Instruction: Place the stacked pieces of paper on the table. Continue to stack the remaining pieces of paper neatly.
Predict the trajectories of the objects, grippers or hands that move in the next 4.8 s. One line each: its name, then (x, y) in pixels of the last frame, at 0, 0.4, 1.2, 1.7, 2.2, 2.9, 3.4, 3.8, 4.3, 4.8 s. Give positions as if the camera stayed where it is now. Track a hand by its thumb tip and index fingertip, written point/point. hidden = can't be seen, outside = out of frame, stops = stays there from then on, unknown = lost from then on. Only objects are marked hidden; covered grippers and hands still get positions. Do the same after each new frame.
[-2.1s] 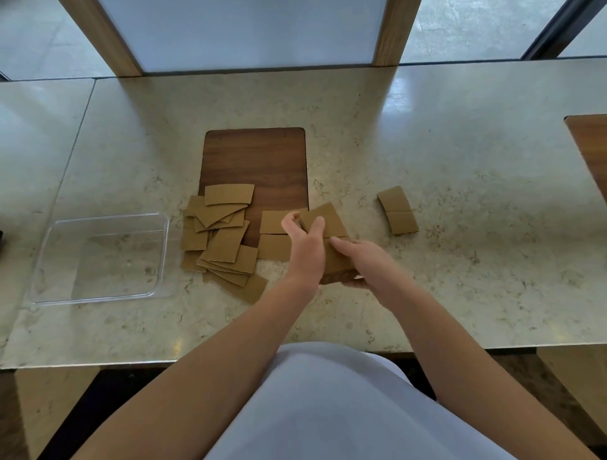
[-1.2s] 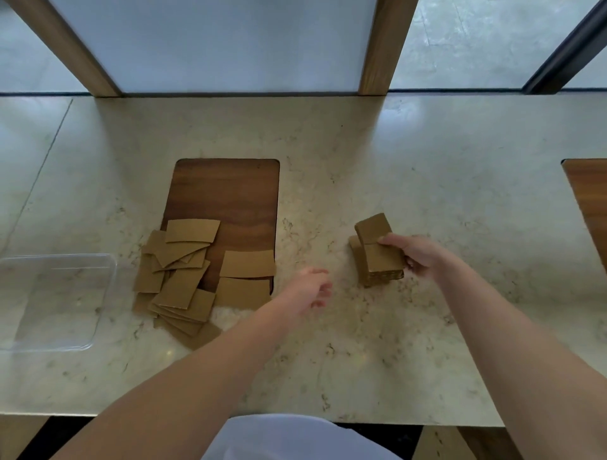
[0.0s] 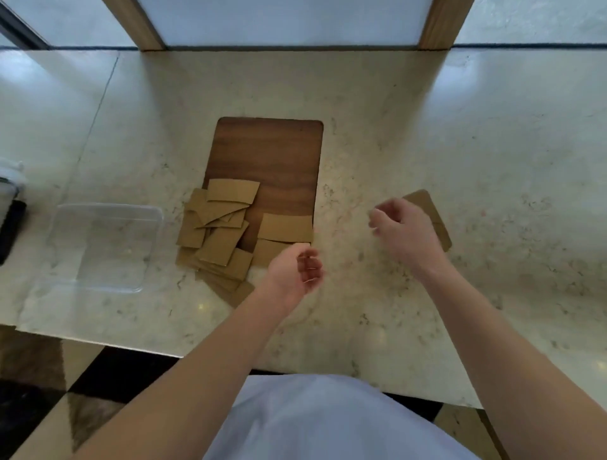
stack of brown paper sleeves: hidden hidden hidden hidden hidden hidden (207, 326) (186, 316) (196, 263) (200, 264)
brown paper sleeve: (285, 228) (279, 228) (252, 272) (227, 274) (222, 296) (221, 301) hidden hidden hidden hidden
brown paper sleeve: (270, 253) (270, 253) (270, 253) (270, 253) (273, 257) (292, 251) (229, 312) (203, 302) hidden hidden
brown paper sleeve: (232, 191) (232, 191) (232, 191) (232, 191) (232, 191) (232, 191) (232, 191) (232, 191) (222, 187) (221, 204)
left hand: (308, 250)/(317, 258) (213, 297)/(209, 304) (236, 271)/(231, 274) (227, 265)/(233, 250) (206, 266)/(227, 265) (210, 279)/(224, 272) (219, 276)/(248, 300) (198, 274)/(228, 288) (200, 230)/(199, 236) (199, 230)/(211, 232)
right hand: (371, 208)/(370, 213) (273, 235)/(281, 211) (244, 272)/(246, 272) (248, 257)/(246, 291) (270, 278)/(282, 256) (286, 253)/(288, 262) (217, 331)/(228, 318) (202, 295)/(198, 249) (221, 202)/(234, 176) (223, 209)/(218, 207)

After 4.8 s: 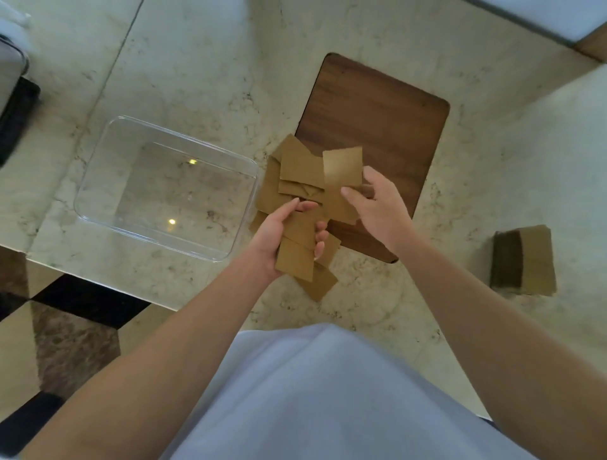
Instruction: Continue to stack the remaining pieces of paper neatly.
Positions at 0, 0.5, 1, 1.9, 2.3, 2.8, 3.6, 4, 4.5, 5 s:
stack of brown paper sleeves: (298, 244) (307, 254) (291, 243) (293, 287) (305, 276) (293, 250) (300, 275) (304, 275) (290, 254) (289, 261)
brown paper sleeve: (342, 182) (308, 248) hidden hidden hidden hidden hidden hidden hidden hidden
brown paper sleeve: (303, 169) (303, 169) (307, 168) (324, 250) (309, 262) hidden hidden hidden hidden hidden
brown paper sleeve: hidden hidden hidden (300, 172) (300, 172) (297, 156) (298, 251) (304, 273) hidden hidden
brown paper sleeve: hidden hidden hidden (298, 185) (298, 185) (298, 185) (298, 185) (298, 185) (303, 182) (289, 213)
left hand: (303, 202)/(318, 210) (308, 210)/(327, 217) (267, 196)/(306, 200) (294, 218)/(327, 230) (301, 218)/(343, 240) (279, 204)/(309, 210) (277, 217)/(311, 218) (296, 228)/(315, 231) (280, 215)/(298, 216) (260, 207)/(307, 214)
right hand: (344, 189)/(340, 185) (338, 255)/(315, 247) (315, 180)/(332, 146) (334, 263)/(355, 267) (299, 264)/(318, 238) (294, 171)/(324, 156) (287, 262)/(312, 257) (292, 240)/(324, 256) (310, 200)/(331, 175) (286, 237)/(320, 232)

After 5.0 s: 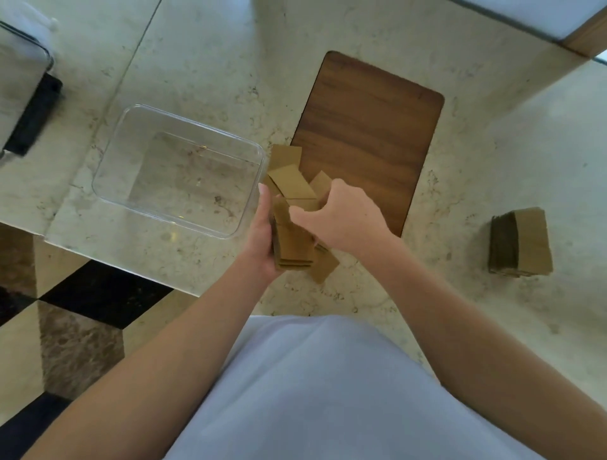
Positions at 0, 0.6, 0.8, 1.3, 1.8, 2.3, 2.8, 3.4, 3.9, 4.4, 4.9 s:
stack of brown paper sleeves: (293, 237) (286, 254) (281, 252) (282, 237) (299, 248) (300, 251) (297, 238) (294, 238) (300, 258) (304, 268) (293, 250)
brown paper sleeve: (293, 188) (286, 250) hidden hidden hidden hidden hidden hidden hidden hidden hidden
brown paper sleeve: (321, 185) (321, 185) (321, 185) (306, 197) (314, 206) (299, 251) hidden hidden hidden hidden hidden
brown paper sleeve: hidden hidden hidden hidden hidden (314, 199) (317, 199) (334, 211) (355, 232) (311, 238) (293, 246)
left hand: (266, 185)/(309, 194) (285, 213)/(294, 220) (252, 202)/(286, 219) (254, 190)/(293, 198) (275, 197)/(316, 211) (287, 205)/(311, 208) (274, 190)/(305, 203) (280, 191)/(304, 202) (290, 212)/(311, 223) (299, 216)/(320, 227) (299, 222)/(297, 217)
right hand: (290, 209)/(322, 208) (330, 217)/(342, 229) (326, 227)/(328, 194) (309, 211)/(322, 191) (329, 210)/(326, 198) (337, 236)/(321, 227) (317, 217)/(334, 199) (335, 216)/(335, 211) (357, 236)/(356, 242) (316, 252)/(315, 245) (328, 225)/(340, 211)

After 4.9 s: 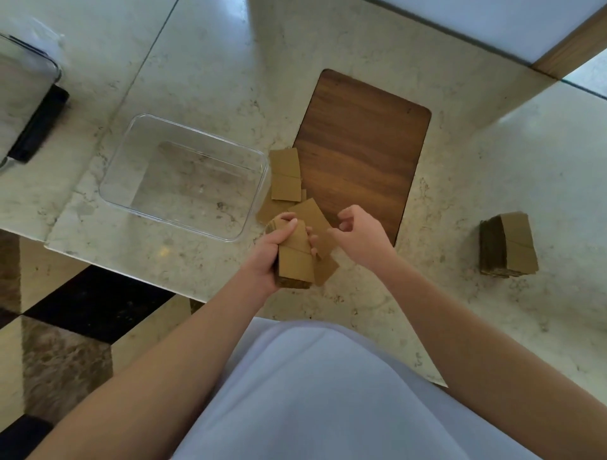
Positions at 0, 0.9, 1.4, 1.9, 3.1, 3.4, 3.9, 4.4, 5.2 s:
stack of brown paper sleeves: (295, 252) (296, 254) (300, 260) (295, 249) (302, 272) (277, 274) (269, 269) (284, 270) (268, 268)
brown paper sleeve: (316, 223) (332, 223) (308, 255) hidden hidden hidden hidden hidden hidden
brown paper sleeve: hidden hidden (321, 223) (316, 218) (311, 263) (277, 268) hidden hidden hidden
brown paper sleeve: hidden hidden hidden hidden hidden (309, 253) (302, 240) (333, 249) (268, 263)
left hand: (301, 224)/(299, 220) (304, 221)/(301, 219) (298, 221)/(312, 224) (283, 206)/(301, 214) (315, 238)/(318, 234) (285, 256)/(286, 238) (273, 230)/(282, 239) (290, 234)/(298, 238) (274, 242)/(277, 231)
right hand: (327, 229)/(339, 216) (337, 233)/(331, 238) (295, 270)/(308, 275) (315, 235)/(337, 224) (317, 245)/(315, 280) (322, 256)/(332, 262) (301, 262)/(319, 249) (328, 256)/(325, 263) (304, 220)/(315, 232)

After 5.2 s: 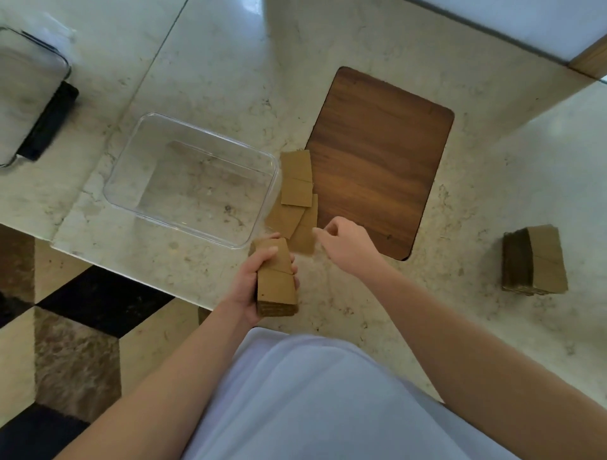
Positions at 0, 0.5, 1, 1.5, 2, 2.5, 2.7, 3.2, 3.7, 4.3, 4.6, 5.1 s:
stack of brown paper sleeves: (276, 277) (277, 267) (279, 265) (288, 268) (298, 271) (302, 283) (303, 284) (308, 262) (314, 256) (310, 260) (317, 268) (313, 264)
brown paper sleeve: (297, 178) (297, 178) (295, 169) (321, 172) (319, 232) (332, 248) (337, 250) (335, 231) (341, 222) (331, 224) (344, 232) (326, 237)
left hand: (283, 250)/(286, 237) (275, 230)/(290, 232) (282, 231)/(292, 229) (292, 233)/(297, 232) (276, 223)/(312, 227) (313, 263)/(323, 251) (319, 264)/(328, 255) (319, 238)/(325, 238) (322, 229)/(333, 238) (317, 231)/(321, 228) (331, 237)/(338, 238) (302, 217)/(321, 221)
right hand: (315, 226)/(325, 240) (289, 204)/(302, 174) (296, 192)/(309, 198) (340, 187)/(336, 186) (339, 253)/(338, 253) (335, 258)/(342, 246) (335, 255)/(333, 243) (310, 301)/(306, 271) (320, 276)/(316, 275) (369, 250)/(395, 201) (352, 234)/(348, 234) (349, 254)/(338, 237)

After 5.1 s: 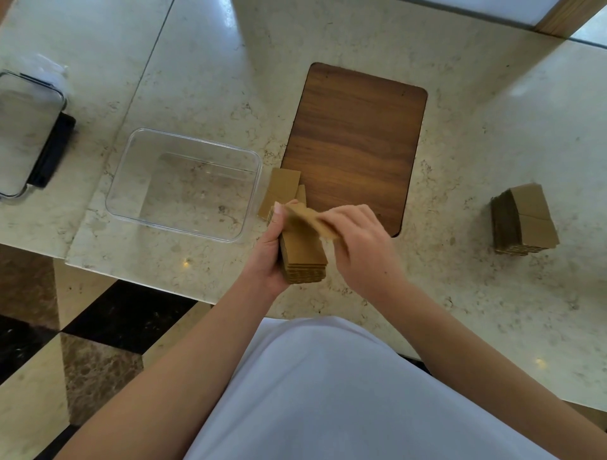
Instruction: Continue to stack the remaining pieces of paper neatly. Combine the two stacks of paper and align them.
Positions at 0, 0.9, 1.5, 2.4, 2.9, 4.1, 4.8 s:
stack of brown paper sleeves: (303, 247) (276, 254) (290, 256) (301, 276) (295, 279) (327, 253) (431, 242)
brown paper sleeve: (311, 220) (276, 248) hidden hidden hidden hidden hidden
brown paper sleeve: (281, 190) (274, 193) (319, 201) (347, 235) (294, 268) hidden hidden
brown paper sleeve: (291, 202) (291, 202) (291, 202) (291, 202) (291, 202) (340, 244) hidden
left hand: (285, 203)/(306, 206) (268, 219)/(277, 219) (288, 222)/(297, 219) (304, 233)/(315, 234) (300, 239)/(323, 240) (331, 215)/(347, 226) (450, 226)/(442, 189)
right hand: (333, 231)/(322, 217) (273, 205)/(291, 169) (319, 200)/(328, 197) (347, 231)/(354, 228) (280, 247)/(276, 231) (345, 213)/(349, 203) (441, 240)/(417, 249)

